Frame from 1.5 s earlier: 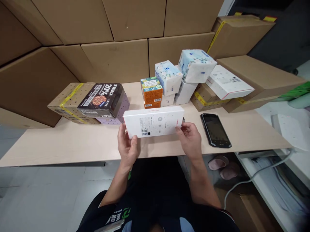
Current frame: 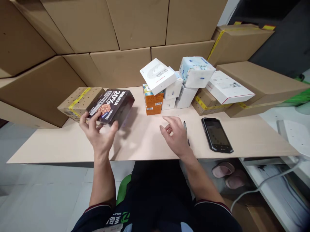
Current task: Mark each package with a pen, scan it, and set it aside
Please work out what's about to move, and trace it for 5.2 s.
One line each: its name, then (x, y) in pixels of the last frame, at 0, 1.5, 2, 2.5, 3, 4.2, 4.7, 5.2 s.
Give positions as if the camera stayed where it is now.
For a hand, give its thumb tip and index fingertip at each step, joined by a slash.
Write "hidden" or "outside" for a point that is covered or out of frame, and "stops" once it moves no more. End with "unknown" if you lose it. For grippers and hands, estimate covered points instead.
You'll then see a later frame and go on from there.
dark brown snack box: (112, 108) (153, 130) (156, 130) (158, 131) (158, 127) (165, 131) stops
black and clear pen: (186, 131) (186, 131) (186, 131) (184, 127) (182, 123) (206, 137) (187, 140) (180, 140)
left hand: (116, 123)/(101, 112) (141, 139)/(132, 125) (140, 139)/(138, 129) (142, 139)/(134, 126) (145, 142)/(130, 125) (154, 147)/(151, 138) stops
right hand: (162, 127)/(161, 117) (173, 135)/(171, 123) (175, 132)/(174, 127) (183, 131)/(184, 122) (184, 126)/(185, 120) (193, 133)/(188, 130) (164, 137)/(162, 134) (160, 137)/(159, 135)

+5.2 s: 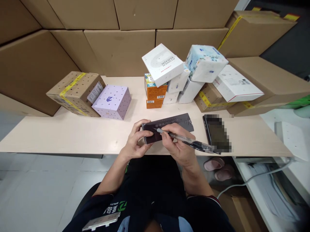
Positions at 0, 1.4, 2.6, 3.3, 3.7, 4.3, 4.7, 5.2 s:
dark brown snack box: (168, 128) (163, 121) (157, 123) (151, 123) (151, 123) (151, 123) (151, 123) (161, 121)
black and clear pen: (189, 141) (181, 128) hidden hidden hidden hidden hidden (179, 126)
black handheld scanner: (217, 133) (217, 133) (177, 124) (165, 122) (166, 122) (166, 123) (166, 123) (199, 123)
left hand: (152, 142)/(152, 134) (150, 134)/(147, 122) (150, 130)/(147, 122) stops
right hand: (162, 134)/(162, 132) (188, 127)/(181, 116) (172, 141)/(195, 125) (162, 138)/(180, 122) (162, 138)/(180, 122) (161, 138)/(181, 121) (162, 137)/(181, 122) (188, 134)/(215, 123)

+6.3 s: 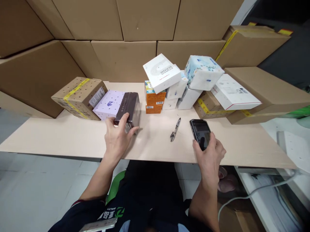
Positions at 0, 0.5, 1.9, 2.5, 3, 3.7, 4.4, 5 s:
dark brown snack box: (128, 110) (139, 96) stops
purple dotted box: (108, 104) (108, 104) (122, 136) (147, 126) (150, 127) stops
left hand: (136, 126)/(127, 113) (129, 112)/(115, 98) (112, 146)/(93, 128) (135, 141)/(122, 121) (131, 137)/(130, 123) (129, 132)/(132, 123) (136, 140)/(129, 128) (138, 141)/(131, 130)
right hand: (195, 140)/(211, 133) (195, 141)/(210, 132) (141, 133)/(141, 123) (169, 135)/(165, 127) (175, 138)/(170, 124) (166, 134)/(165, 127) (171, 136)/(171, 130) (178, 133)/(172, 125)

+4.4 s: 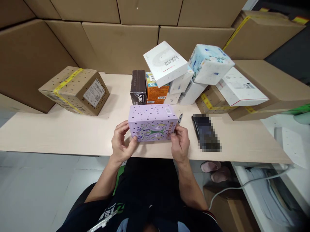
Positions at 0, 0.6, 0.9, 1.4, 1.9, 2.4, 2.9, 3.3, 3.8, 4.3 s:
black and clear pen: (179, 120) (179, 120) (179, 123) (178, 123) (217, 135) (158, 116) (154, 112) (154, 112) (157, 112) (172, 119)
left hand: (137, 138)/(129, 125) (138, 139)/(132, 127) (139, 139)/(138, 129) stops
right hand: (173, 133)/(173, 127) (180, 129)/(173, 121) (179, 130)/(172, 127) (180, 128)/(173, 128) (209, 122)/(205, 117) (154, 113)/(154, 116) (152, 113)/(152, 115) (152, 113)/(150, 115) (152, 113)/(150, 116) (163, 112)/(161, 108)

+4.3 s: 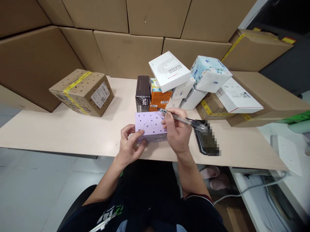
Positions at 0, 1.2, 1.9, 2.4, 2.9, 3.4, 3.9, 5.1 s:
purple dotted box: (155, 126) (157, 126) (157, 124) (158, 124) (146, 123) stops
black and clear pen: (183, 120) (177, 136) (175, 131) stops
black handheld scanner: (207, 138) (207, 138) (205, 136) (204, 135) (199, 137) (169, 128) (166, 129) (166, 129)
left hand: (142, 140)/(143, 131) (142, 140)/(143, 131) (143, 137)/(143, 128) (143, 136)/(142, 125) (137, 142)/(136, 135) (153, 147)/(151, 132) (158, 147)/(151, 127) (159, 148)/(151, 125)
right hand: (168, 115)/(166, 111) (180, 131)/(172, 122) (194, 140)/(212, 132) (197, 141)/(212, 134) (190, 147)/(214, 136) (162, 141)/(182, 128) stops

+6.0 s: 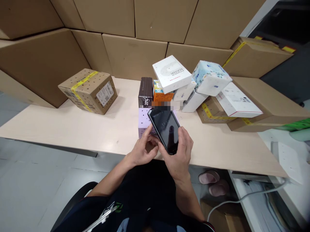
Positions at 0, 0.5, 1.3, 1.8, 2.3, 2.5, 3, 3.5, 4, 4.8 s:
purple dotted box: (146, 121) (146, 121) (111, 126) (129, 94) stops
dotted cardboard box with yellow tape: (88, 91) (88, 91) (88, 91) (88, 91) (88, 91) (85, 93) (116, 133) (151, 127) (154, 122) (159, 122)
black and clear pen: (175, 130) (175, 130) (175, 130) (175, 130) (175, 130) (175, 130) (175, 130) (175, 130) (175, 130) (193, 132)
black handheld scanner: (166, 129) (204, 134) (202, 138) (201, 138) (201, 138) (201, 138) (205, 140) stops
left hand: (159, 147)/(151, 124) (140, 136)/(132, 119) (108, 142)/(96, 123) (117, 102)/(98, 87) (99, 103)/(76, 83) (93, 110)/(66, 90) (109, 161)/(96, 134) (131, 147)/(125, 123) (139, 141)/(130, 126) (150, 137)/(154, 130)
right hand: (161, 141)/(180, 128) (194, 143)/(218, 136) (194, 144)/(210, 138) (194, 143)/(208, 138) (194, 143)/(208, 138) (194, 143)/(209, 138) (180, 148)/(177, 133) (170, 142)/(174, 127) (177, 137)/(177, 129) (193, 137)/(191, 130)

